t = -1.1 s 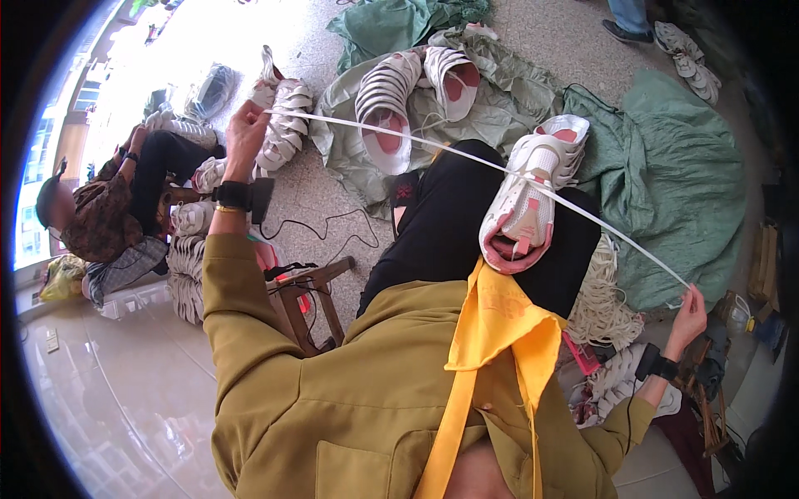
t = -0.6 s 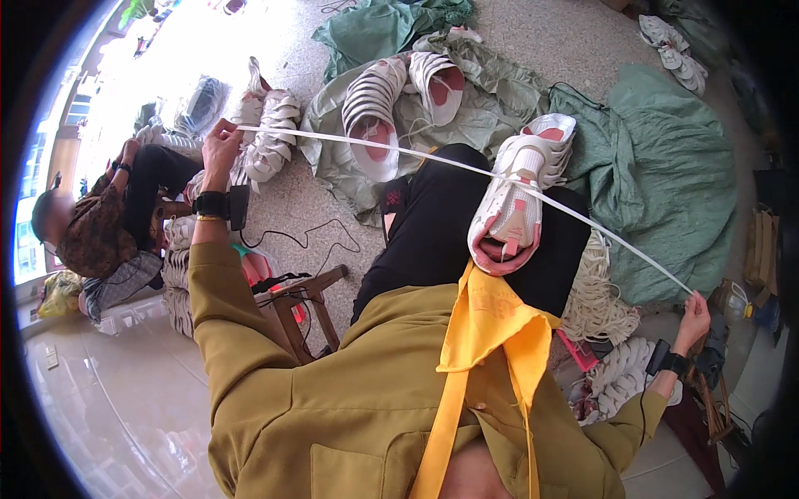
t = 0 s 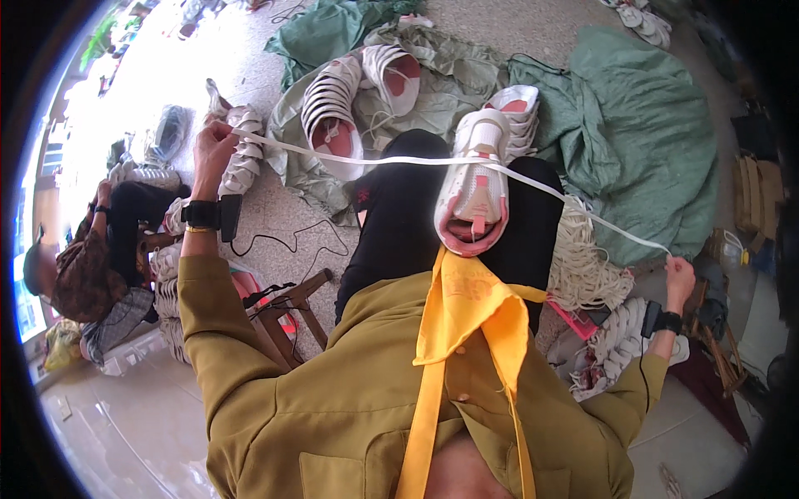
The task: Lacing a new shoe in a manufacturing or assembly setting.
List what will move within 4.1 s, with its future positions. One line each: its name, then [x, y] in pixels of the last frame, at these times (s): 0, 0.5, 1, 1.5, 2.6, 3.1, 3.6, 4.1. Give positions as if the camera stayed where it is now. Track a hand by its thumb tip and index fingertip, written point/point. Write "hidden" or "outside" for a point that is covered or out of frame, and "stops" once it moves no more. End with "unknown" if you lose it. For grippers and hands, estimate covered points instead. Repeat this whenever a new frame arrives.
left hand: [234, 133]/[233, 133] [320, 171]/[314, 175] [418, 199]/[415, 196] [436, 180]/[433, 178] [451, 156]/[443, 150] [459, 161]/[446, 151] [459, 163]/[432, 158] [465, 167]/[456, 161]
right hand: [671, 256]/[674, 259] [626, 221]/[618, 222] [515, 181]/[517, 183] [513, 164]/[511, 160] [506, 170]/[508, 167] [506, 169]/[522, 171] [502, 179]/[512, 166] [509, 179]/[513, 174]

